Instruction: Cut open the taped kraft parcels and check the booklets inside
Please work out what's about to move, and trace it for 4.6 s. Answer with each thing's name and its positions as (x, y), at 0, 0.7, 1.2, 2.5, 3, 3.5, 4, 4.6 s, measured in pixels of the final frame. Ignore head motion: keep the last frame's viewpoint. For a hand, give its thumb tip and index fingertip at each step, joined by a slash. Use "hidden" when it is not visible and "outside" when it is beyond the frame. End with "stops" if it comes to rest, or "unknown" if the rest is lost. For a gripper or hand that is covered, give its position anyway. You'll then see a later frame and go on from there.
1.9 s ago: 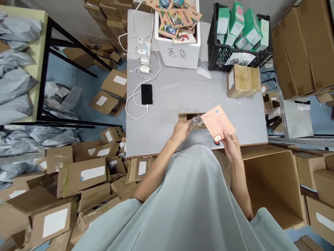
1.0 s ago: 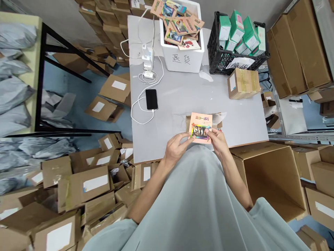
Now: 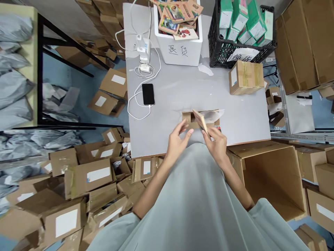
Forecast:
peach-colored booklet: (200, 122) (196, 128) (200, 122) (200, 121) (200, 127) (200, 123) (200, 131) (196, 136)
left hand: (196, 131)/(194, 126) (191, 128)/(193, 128) (201, 133)/(203, 133) (201, 136)/(201, 133) (193, 128)/(192, 130) (201, 140)/(203, 137) (196, 131)/(194, 129) (194, 129)/(192, 129)
right hand: (202, 131)/(199, 129) (207, 129)/(208, 130) (198, 134)/(198, 125) (202, 127)/(200, 130) (206, 126)/(204, 123) (204, 130)/(202, 129) (209, 127)/(206, 126) (209, 142)/(204, 142)

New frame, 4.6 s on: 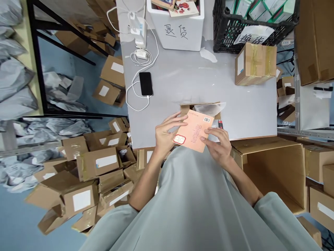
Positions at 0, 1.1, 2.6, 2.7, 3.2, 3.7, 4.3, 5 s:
peach-colored booklet: (194, 130) (198, 126) outside stops
opened kraft box with plastic wrap: (201, 109) (201, 109) (201, 109) (201, 109) (201, 109) (186, 114) (47, 182) outside
left hand: (188, 125)/(187, 125) (191, 123)/(193, 122) outside outside (178, 118)/(176, 118) (180, 124)/(177, 119) (58, 205)/(53, 200) outside
right hand: (205, 139)/(200, 139) (204, 129)/(203, 119) outside outside (226, 115)/(226, 116) (208, 115)/(207, 118) (76, 166)/(96, 156) (4, 244)/(42, 217)

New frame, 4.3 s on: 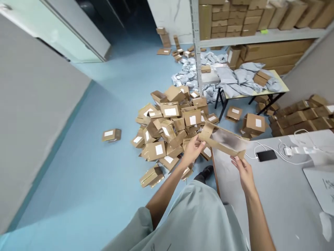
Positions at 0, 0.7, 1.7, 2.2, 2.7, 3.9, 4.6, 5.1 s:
opened kraft box with plastic wrap: (223, 141) (152, 118) hidden hidden hidden hidden hidden hidden
taped kraft parcel: outside outside outside outside outside outside (260, 225) (257, 218)
left hand: (205, 142)/(203, 134) (165, 129)/(160, 125) (267, 202)/(263, 195) outside/(271, 238) outside outside (249, 199)/(247, 195) (245, 197)/(242, 187)
right hand: (236, 156)/(232, 155) (194, 129)/(193, 129) outside outside outside outside (243, 239)/(261, 230) (237, 228)/(246, 227)

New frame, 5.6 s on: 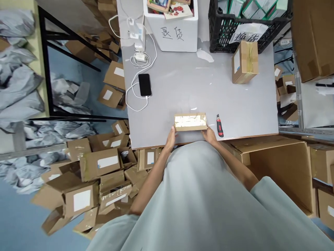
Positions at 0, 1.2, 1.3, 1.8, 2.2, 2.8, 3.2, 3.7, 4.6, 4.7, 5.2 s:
taped kraft parcel: (190, 122) (197, 117) (197, 117) (199, 124) (199, 123) (198, 126) (198, 122) (198, 123) (193, 122) stops
left hand: (172, 126)/(177, 123) (178, 124)/(181, 124) (176, 125)/(179, 123) (175, 126)/(179, 125) (178, 129)/(183, 127) (173, 127)/(179, 126) (174, 129)/(180, 128) (172, 124)/(177, 123) (177, 123)/(186, 123) (176, 122)/(182, 120) (171, 123)/(175, 123)
right hand: (203, 131)/(202, 126) (208, 129)/(208, 123) (210, 128)/(210, 122) (216, 124)/(213, 122) (214, 131)/(211, 127) (215, 128)/(211, 126) (215, 131)/(210, 127) (216, 126)/(212, 123) (208, 125)/(205, 123) (207, 125)/(205, 123) (205, 126)/(205, 127)

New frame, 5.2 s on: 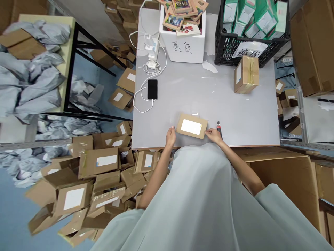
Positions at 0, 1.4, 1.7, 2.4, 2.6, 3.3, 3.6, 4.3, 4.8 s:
taped kraft parcel: (192, 126) (198, 128) (204, 128) (191, 130) (192, 131) (199, 130) (198, 128) (192, 129) (195, 125)
left hand: (172, 126)/(176, 127) (183, 129)/(185, 129) unknown
right hand: (205, 132)/(205, 133) (204, 132)/(204, 128) (216, 131)/(217, 127) (203, 131)/(203, 127) (201, 133)/(200, 128) (209, 131)/(210, 126) (203, 132)/(204, 124) (204, 124)/(203, 128) (207, 130)/(210, 126)

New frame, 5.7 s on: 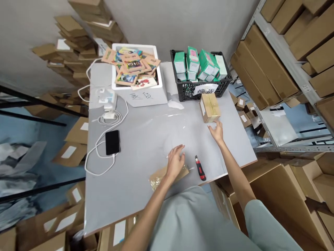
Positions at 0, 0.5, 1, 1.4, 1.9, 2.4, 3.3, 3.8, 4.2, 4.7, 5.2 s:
taped kraft parcel: (166, 176) (166, 176) (166, 176) (173, 174) (175, 171) (180, 167) (177, 168) (176, 168) (177, 168) (180, 167) (180, 170)
taped kraft parcel: (210, 108) (210, 109) (200, 103) stops
red and black utility knife: (200, 169) (200, 169) (200, 169) (200, 169) (199, 168) (184, 169) (157, 187) (155, 188) (154, 188) (191, 162) (206, 159)
left hand: (183, 153)/(186, 146) (185, 147)/(188, 141) (182, 152)/(185, 146) (155, 172)/(145, 166) (175, 179)/(151, 171) (180, 179)/(167, 162) (180, 179)/(169, 162) (181, 179)/(169, 162) (180, 180)/(169, 163) (179, 179)/(169, 163) (176, 182)/(168, 164)
right hand: (208, 125)/(212, 121) (208, 118)/(211, 118) (195, 116)/(198, 109) (195, 156)/(199, 154) (201, 162)/(202, 161) (193, 161)/(198, 160) (176, 175)/(181, 168) unknown

